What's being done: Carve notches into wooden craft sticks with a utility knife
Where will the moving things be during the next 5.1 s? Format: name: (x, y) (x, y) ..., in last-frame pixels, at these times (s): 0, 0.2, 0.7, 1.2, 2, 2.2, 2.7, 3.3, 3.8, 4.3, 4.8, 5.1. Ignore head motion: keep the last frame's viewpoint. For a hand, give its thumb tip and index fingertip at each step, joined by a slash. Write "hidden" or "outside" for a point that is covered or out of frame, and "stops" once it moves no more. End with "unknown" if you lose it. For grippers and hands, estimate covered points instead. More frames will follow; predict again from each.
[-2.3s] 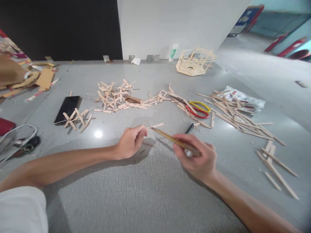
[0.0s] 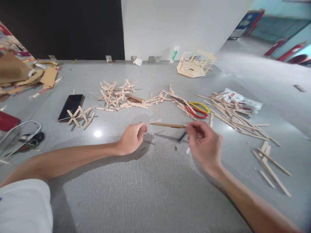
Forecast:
yellow utility knife: (172, 126) (158, 143) (169, 132) (164, 138) (166, 144) (165, 145) (174, 129) (164, 140) (169, 142) (168, 135) (164, 136) (166, 134)
wooden craft stick: (153, 122) (152, 122) (155, 125) (152, 125) (153, 126) (153, 127) (156, 125) (155, 128) (150, 120) (151, 116) (154, 119) (151, 116)
black pen: (184, 136) (184, 136) (184, 136) (184, 136) (184, 136) (184, 136) (182, 138) (191, 138) stops
left hand: (146, 125)/(144, 134) (145, 124)/(143, 134) (146, 129)/(145, 137) (146, 128)/(144, 136) (145, 127)/(144, 136) (146, 127)/(145, 137) (148, 126)/(147, 135) (148, 128)/(146, 137) (145, 123)/(145, 132) (144, 119)/(146, 128) (147, 120)/(149, 130) (146, 119)/(146, 131)
right hand: (186, 130)/(185, 132) (165, 155)/(167, 157) (175, 138)/(176, 128) (168, 142)/(171, 150) (177, 153)/(176, 160) (175, 156)/(175, 163) (185, 132)/(181, 135) (166, 145)/(165, 147) (172, 151)/(169, 149) (169, 141)/(163, 134) (166, 143)/(165, 144) (169, 141)/(169, 144)

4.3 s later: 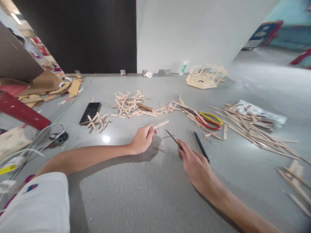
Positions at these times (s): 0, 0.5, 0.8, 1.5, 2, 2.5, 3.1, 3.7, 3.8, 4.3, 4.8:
yellow utility knife: (178, 144) (174, 144) (175, 142) (171, 144) (171, 145) (171, 145) (179, 140) (186, 135) (187, 136) (186, 136) (185, 140)
wooden craft stick: (161, 124) (163, 126) (161, 124) (162, 125) (162, 126) (162, 126) (165, 131) (166, 132) (166, 132) (166, 130) (163, 127)
left hand: (154, 126)/(156, 135) (157, 127)/(158, 137) (156, 127)/(156, 138) (156, 128)/(159, 136) (157, 128)/(160, 137) (157, 128)/(159, 137) (159, 132)/(159, 142) (160, 133)/(158, 142) (160, 133)/(158, 142) (160, 131)/(159, 142) (156, 128)/(158, 138)
right hand: (179, 150)/(173, 143) (176, 151)/(174, 152) (179, 149)/(179, 153) (176, 150)/(172, 149) (175, 149)/(172, 149) (174, 150)/(172, 150) (185, 148)/(176, 141) (184, 142)/(179, 135) (185, 142)/(180, 134) (184, 143)/(178, 134) (184, 145)/(178, 137)

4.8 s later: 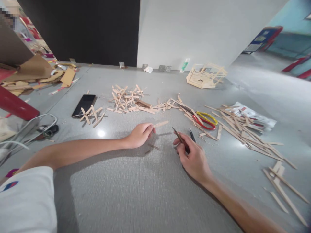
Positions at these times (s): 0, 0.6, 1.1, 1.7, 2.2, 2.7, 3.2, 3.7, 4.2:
yellow utility knife: (181, 138) (168, 145) (162, 146) stops
wooden craft stick: (160, 124) (158, 141) stops
left hand: (153, 125)/(154, 135) (150, 141)/(146, 147) (154, 141)/(146, 146) stops
right hand: (180, 144)/(174, 135) (174, 149)/(167, 141) (175, 153)/(162, 142) (175, 153)/(162, 142) (173, 153)/(162, 143) (173, 154)/(162, 144) (175, 153)/(162, 143) (174, 153)/(164, 144) (174, 153)/(167, 147)

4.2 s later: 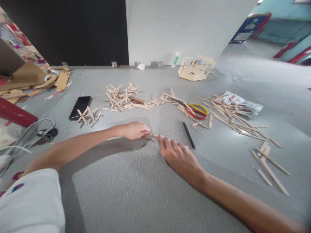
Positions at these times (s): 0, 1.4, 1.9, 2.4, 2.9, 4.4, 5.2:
wooden craft stick: (154, 135) (153, 135) (154, 136) (152, 137) stops

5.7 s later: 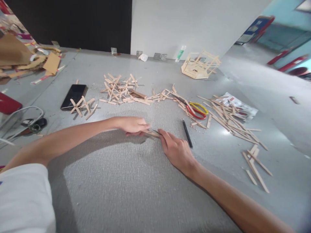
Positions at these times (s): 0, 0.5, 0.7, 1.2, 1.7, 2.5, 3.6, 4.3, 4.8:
yellow utility knife: (158, 133) (157, 134) (157, 133) (156, 133) (157, 133) (157, 134) (155, 137) (153, 137) (156, 137)
left hand: (151, 130)/(139, 137) (153, 128)/(139, 138) (153, 128)/(139, 137) (153, 129)/(139, 138) (153, 130)/(139, 138) (151, 130)/(139, 138) (145, 134)/(139, 138) (144, 134)/(140, 140) (149, 133)/(140, 139)
right hand: (161, 138)/(158, 132) (161, 138)/(158, 133) (162, 138)/(158, 133) (161, 138)/(158, 133) (161, 138)/(158, 134) (161, 139)/(157, 134) (165, 143)/(156, 135) (166, 143)/(154, 134) (164, 142)/(160, 140)

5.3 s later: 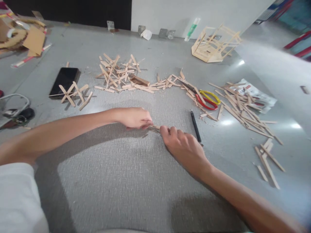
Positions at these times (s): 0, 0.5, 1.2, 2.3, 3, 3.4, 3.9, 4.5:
yellow utility knife: (159, 129) (159, 131) (159, 130) (160, 131) (160, 130) (160, 131) (160, 137) (159, 132)

